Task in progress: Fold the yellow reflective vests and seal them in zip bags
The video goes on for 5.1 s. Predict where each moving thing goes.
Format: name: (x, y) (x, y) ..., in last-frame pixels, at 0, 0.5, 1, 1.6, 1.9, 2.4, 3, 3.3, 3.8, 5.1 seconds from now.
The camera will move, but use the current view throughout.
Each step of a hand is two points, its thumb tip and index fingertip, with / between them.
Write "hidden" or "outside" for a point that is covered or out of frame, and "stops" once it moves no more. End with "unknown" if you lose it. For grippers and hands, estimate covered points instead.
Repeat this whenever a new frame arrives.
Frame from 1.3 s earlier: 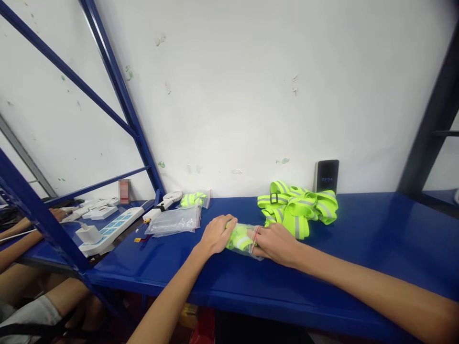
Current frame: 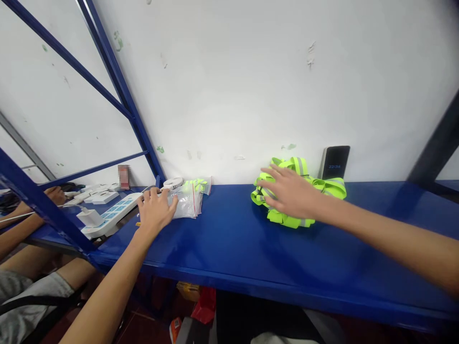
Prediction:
yellow reflective vest: (196, 186) (196, 186) (192, 187) (243, 204) (247, 207) (239, 205) (238, 208) (237, 216) (246, 218) (291, 182)
clear zip bag: (198, 186) (198, 186) (194, 187) (248, 209) (250, 211) (244, 211) (242, 212) (242, 218) (252, 219) (165, 184)
left hand: (176, 196)/(169, 190) (195, 211)/(188, 205) (192, 211)/(183, 204) (225, 202)/(231, 203) (259, 212)/(254, 214) (257, 215)/(256, 220) (247, 206)/(247, 214) (227, 201)/(233, 201) (234, 203)/(237, 200) (150, 182)/(152, 187)
right hand: (265, 196)/(258, 185) (212, 197)/(214, 198) (203, 182)/(205, 183) (254, 209)/(257, 217) (255, 209)/(255, 218) (256, 211)/(257, 219) (255, 212)/(256, 220) (255, 216)/(263, 223) (252, 230)/(247, 211) (288, 167)/(291, 164)

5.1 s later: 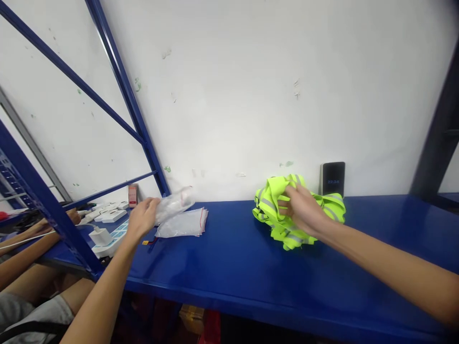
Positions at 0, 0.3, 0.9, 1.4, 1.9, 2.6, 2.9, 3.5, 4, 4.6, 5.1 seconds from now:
yellow reflective vest: (281, 204) (262, 212) (242, 212) (256, 219) (238, 234) (239, 200) (237, 268) (254, 277) (256, 274) (257, 284) (259, 277)
clear zip bag: (174, 204) (187, 221) (179, 232) stops
left hand: (160, 202)/(162, 206) (182, 206)/(175, 203) (243, 237)/(246, 225) (233, 250)/(236, 235) (216, 232)/(231, 219) (185, 263)/(189, 248) (189, 241)/(193, 228) (246, 234)/(251, 225) (247, 219)/(246, 221) (250, 221)/(263, 226) (252, 232)/(251, 220)
right hand: (282, 187)/(285, 185) (270, 179)/(272, 175) (242, 185)/(244, 181) (265, 158)/(268, 147) (248, 224)/(247, 229) (249, 166)/(240, 162) (238, 193)/(237, 191) (251, 215)/(245, 212) (264, 224)/(258, 206) (273, 232)/(259, 227) (261, 232)/(266, 206)

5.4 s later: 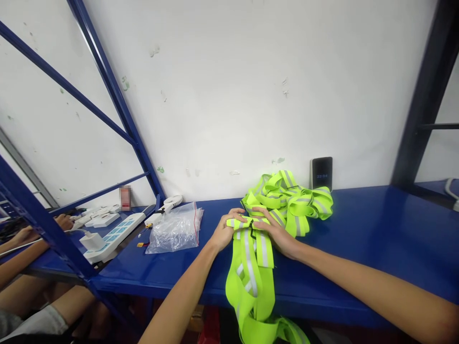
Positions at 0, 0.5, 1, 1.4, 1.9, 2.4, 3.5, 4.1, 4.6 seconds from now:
yellow reflective vest: (251, 264) (249, 251) (255, 244) (252, 244) (261, 244) (262, 245) (239, 231) (249, 235) (242, 251)
left hand: (246, 225)/(245, 225) (243, 219)/(236, 201) (246, 216)/(255, 215) (242, 215)/(252, 214) (250, 225)/(244, 205) (238, 211)/(256, 212) (251, 231)/(255, 228) (246, 261)/(254, 232) (232, 259)/(232, 235)
right hand: (254, 223)/(251, 210) (256, 222)/(259, 197) (258, 221)/(248, 205) (262, 235)/(246, 219) (255, 226)/(245, 211) (258, 230)/(244, 224) (252, 226)/(244, 207) (266, 224)/(249, 226) (266, 261)/(243, 252)

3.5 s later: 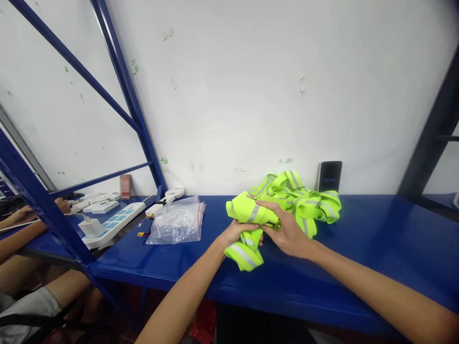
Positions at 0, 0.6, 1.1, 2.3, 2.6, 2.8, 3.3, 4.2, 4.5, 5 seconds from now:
yellow reflective vest: (248, 226) (258, 231) (248, 247) (247, 259) (248, 258) (251, 254) (247, 252) (245, 240) (246, 246) (244, 244)
clear zip bag: (176, 222) (176, 222) (176, 222) (176, 222) (176, 222) (176, 222) (176, 222) (180, 220) (182, 221) (217, 241)
left hand: (260, 227)/(263, 225) (255, 257)/(262, 229) (239, 255)/(238, 230) (241, 235)/(245, 224) (249, 281)/(253, 267) (245, 244)/(249, 249) (253, 227)/(240, 238) (202, 244)/(202, 204) (204, 243)/(204, 210) (247, 272)/(246, 224)
right hand: (262, 223)/(255, 202) (276, 222)/(259, 223) (273, 258)/(250, 248) (254, 260)/(242, 240) (255, 250)/(244, 247) (253, 254)/(250, 254) (259, 269)/(244, 251) (251, 252)/(242, 233) (256, 255)/(239, 235) (257, 250)/(241, 243)

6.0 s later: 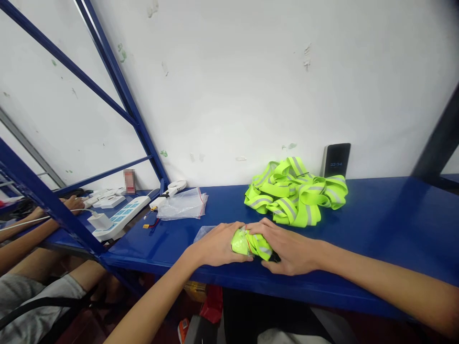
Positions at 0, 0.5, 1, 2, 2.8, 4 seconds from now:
yellow reflective vest: (251, 244) (251, 248) (249, 247) (230, 239) (228, 234) (236, 236)
clear zip bag: (221, 240) (220, 242) (220, 244) (236, 238) (236, 234) (241, 236)
left hand: (254, 262)/(251, 235) (254, 274)/(257, 238) (251, 269)/(253, 231) (259, 212)/(254, 223) (251, 204)/(252, 206) (260, 210)/(262, 214)
right hand: (267, 260)/(246, 236) (264, 254)/(247, 245) (265, 259)/(258, 246) (258, 228)/(267, 238) (254, 218)/(257, 226) (259, 215)/(259, 216)

